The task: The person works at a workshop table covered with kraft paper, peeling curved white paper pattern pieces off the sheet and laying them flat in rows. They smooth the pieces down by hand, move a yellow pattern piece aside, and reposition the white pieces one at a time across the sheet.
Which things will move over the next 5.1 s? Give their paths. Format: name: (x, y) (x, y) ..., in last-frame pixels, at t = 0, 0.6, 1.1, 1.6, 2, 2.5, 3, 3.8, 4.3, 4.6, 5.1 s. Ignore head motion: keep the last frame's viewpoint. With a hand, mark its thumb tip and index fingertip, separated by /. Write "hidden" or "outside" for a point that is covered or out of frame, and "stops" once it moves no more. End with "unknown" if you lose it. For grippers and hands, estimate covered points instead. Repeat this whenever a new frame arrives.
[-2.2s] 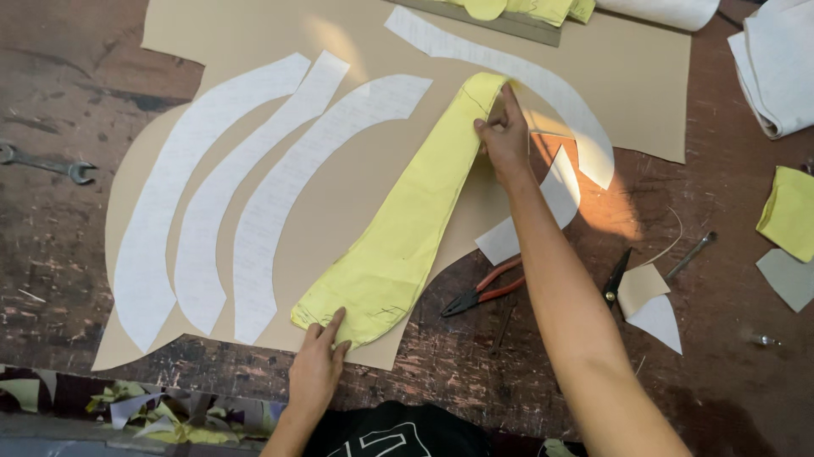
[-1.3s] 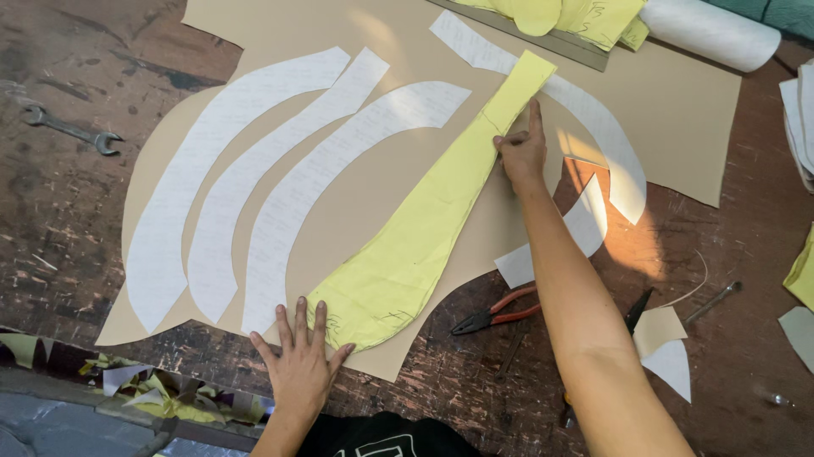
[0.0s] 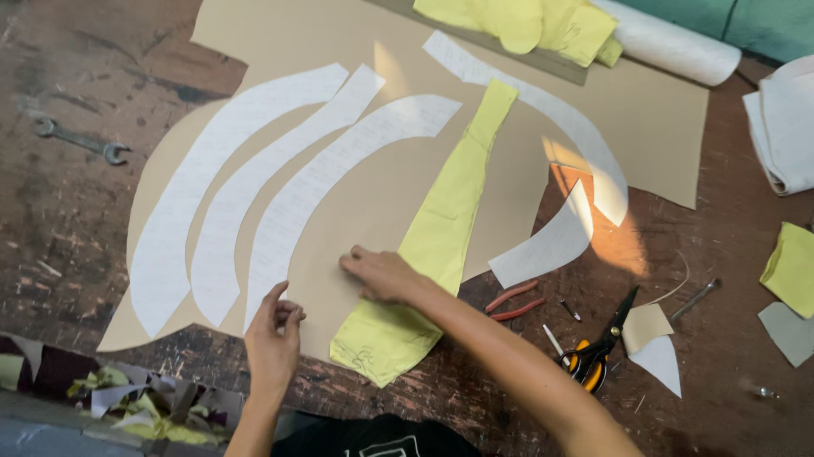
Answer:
long yellow paper pattern piece: (439, 241) (443, 236) (422, 277) (396, 217) (453, 230) (426, 232) (431, 230) (437, 223) (448, 211) (441, 229) (582, 196)
left hand: (299, 312)/(286, 283) (336, 336)/(329, 304) (269, 311)/(236, 268) (375, 358)/(363, 309) (309, 325)/(318, 313) (306, 343)/(299, 336) (318, 339)/(307, 323) (302, 351)/(292, 331) (329, 345)/(327, 338) (242, 327)/(239, 309) (306, 339)/(301, 318)
right hand: (363, 294)/(349, 268) (367, 310)/(362, 307) (298, 324)/(301, 308) (443, 125)/(443, 121) (526, 168)/(534, 166) (526, 165)/(541, 166) (518, 175)/(541, 162) (472, 201)/(496, 183) (393, 310)/(357, 280) (371, 329)/(375, 308) (634, 281)/(644, 272)

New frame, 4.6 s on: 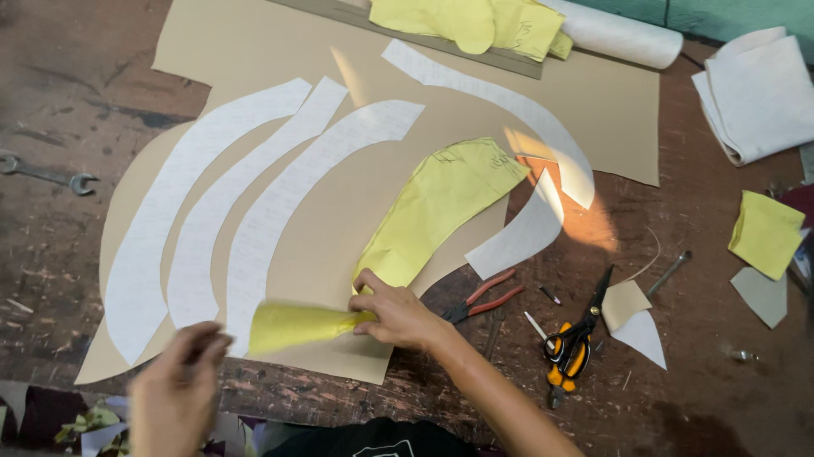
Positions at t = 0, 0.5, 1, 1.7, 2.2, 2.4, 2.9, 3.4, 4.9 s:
long yellow paper pattern piece: (413, 228) (546, 183) (635, 214) (742, 266) (704, 302) stops
short curved white pattern piece: (632, 319) (632, 319) (632, 319) (632, 319) (631, 310) (627, 316) (324, 348) (317, 379) (360, 243)
left hand: (220, 342)/(215, 325) (291, 351)/(285, 331) (346, 378)/(347, 335) (332, 383)/(332, 344) (340, 380)/(340, 342) (337, 370)/(336, 339) (287, 360)/(278, 341) (322, 428)/(292, 406) (316, 341)/(312, 321)
right hand: (354, 333)/(356, 313) (604, 259)/(613, 251) (668, 314)/(677, 314) (677, 368)/(736, 369) (607, 305)/(628, 313) (622, 303)/(640, 300) (343, 411)/(325, 380) (332, 334)/(331, 308) (418, 251)/(426, 248)

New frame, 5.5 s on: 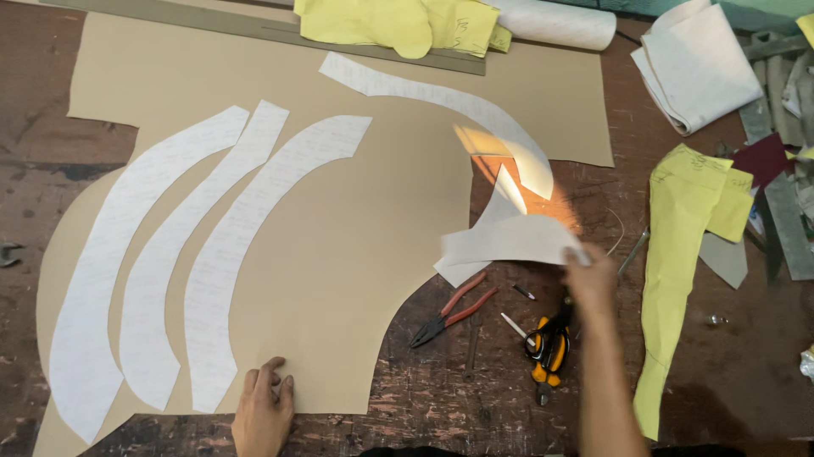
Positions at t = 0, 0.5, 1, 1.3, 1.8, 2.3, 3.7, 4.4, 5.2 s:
short curved white pattern piece: (515, 239) (598, 238) stops
long narrow curved white pattern strip: (458, 100) (460, 102) (458, 117) (465, 265) (416, 184) (348, 252) (324, 229) (323, 233) (305, 228)
left hand: (289, 381)/(281, 361) (283, 383)/(275, 364) (312, 351)/(299, 320) (454, 296)/(405, 197) (343, 345)/(339, 323) (317, 394)/(276, 338) (202, 401)/(187, 380) (258, 361)/(256, 335) (261, 365)/(256, 339)
right hand: (566, 250)/(570, 248) (540, 186)/(568, 175) (532, 152)/(535, 141) (543, 264)/(521, 232) (550, 129)/(559, 94) (422, 170)/(423, 168) (430, 137)/(427, 72) (332, 201)/(316, 192) (308, 194)/(304, 191)

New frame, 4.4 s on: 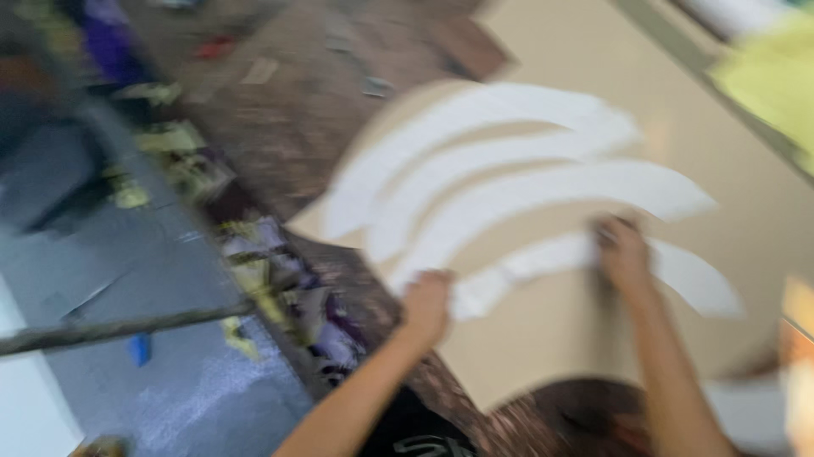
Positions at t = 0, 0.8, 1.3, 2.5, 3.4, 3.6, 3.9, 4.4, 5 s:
long narrow curved white pattern strip: (566, 250) (558, 235) (566, 232) (570, 235) (581, 234) (578, 235) (560, 241) (555, 242) (566, 239)
left hand: (437, 293)/(451, 275) (441, 300)/(453, 280) (511, 264)/(512, 243) (557, 287)/(569, 253) (562, 272)/(582, 249) (553, 284)/(570, 254) (493, 324)/(496, 283) (421, 314)/(427, 297) (460, 294)/(471, 270)
right hand: (602, 234)/(596, 215) (592, 213)/(591, 208) (693, 249)/(711, 241) (674, 252)/(694, 232) (654, 256)/(679, 231) (653, 257)/(678, 234) (654, 257)/(679, 233) (636, 281)/(652, 262) (511, 338)/(521, 320)

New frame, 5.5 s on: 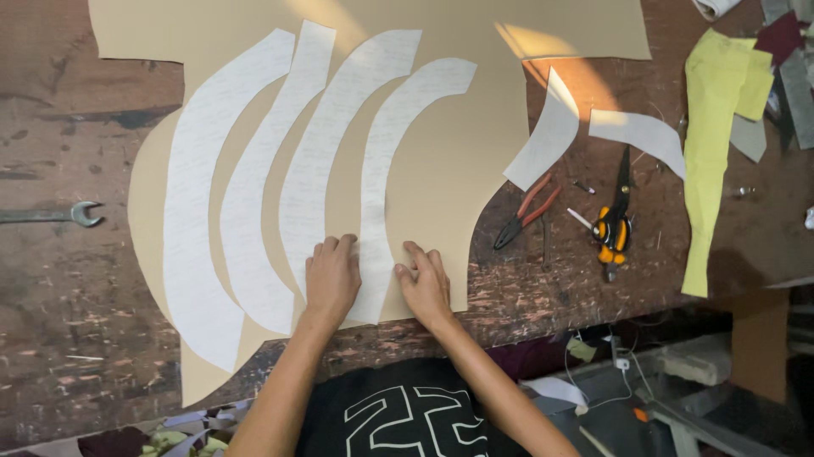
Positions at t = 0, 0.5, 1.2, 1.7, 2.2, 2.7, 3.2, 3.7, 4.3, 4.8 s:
left hand: (354, 259)/(353, 238) (306, 260)/(327, 246) (292, 256)/(326, 245) (281, 215)/(276, 195) (290, 211)/(289, 188) (341, 211)/(346, 180) (346, 164)/(354, 135) (396, 191)/(415, 154) (367, 245)/(393, 217) (360, 244)/(385, 223)
right hand: (399, 268)/(407, 242) (376, 277)/(405, 248) (389, 279)/(406, 256) (340, 292)/(353, 266) (338, 290)/(341, 268) (367, 270)/(377, 251) (384, 260)/(397, 237) (373, 262)/(394, 240) (390, 274)/(404, 248) (380, 281)/(394, 249)

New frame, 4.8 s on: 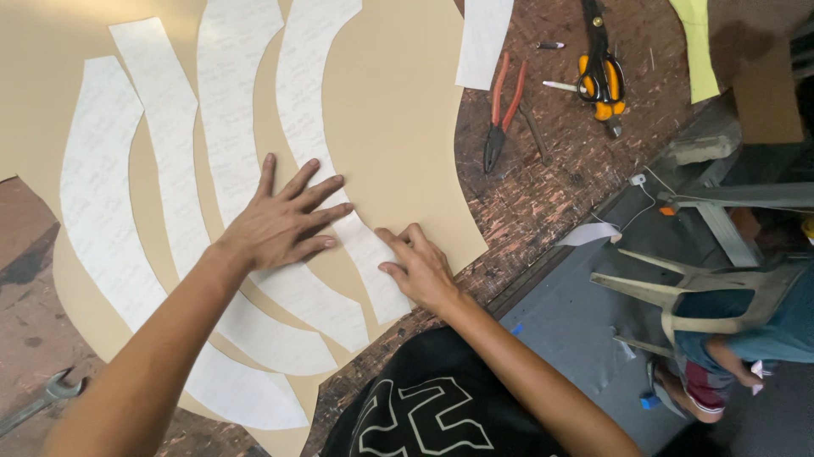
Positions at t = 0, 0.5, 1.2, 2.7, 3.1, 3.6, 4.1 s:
long narrow curved white pattern strip: (309, 140) (307, 149) (308, 146) (301, 139) (303, 132) (298, 125) (301, 141)
left hand: (341, 248)/(353, 208) (332, 235)/(339, 209) (349, 231)/(336, 170) (316, 159)/(280, 95) (313, 141)/(296, 94) (327, 173)/(314, 130) (322, 103)/(301, 59)
right hand: (383, 267)/(378, 229) (373, 260)/(374, 247) (369, 279)/(353, 249) (393, 237)/(391, 214) stops

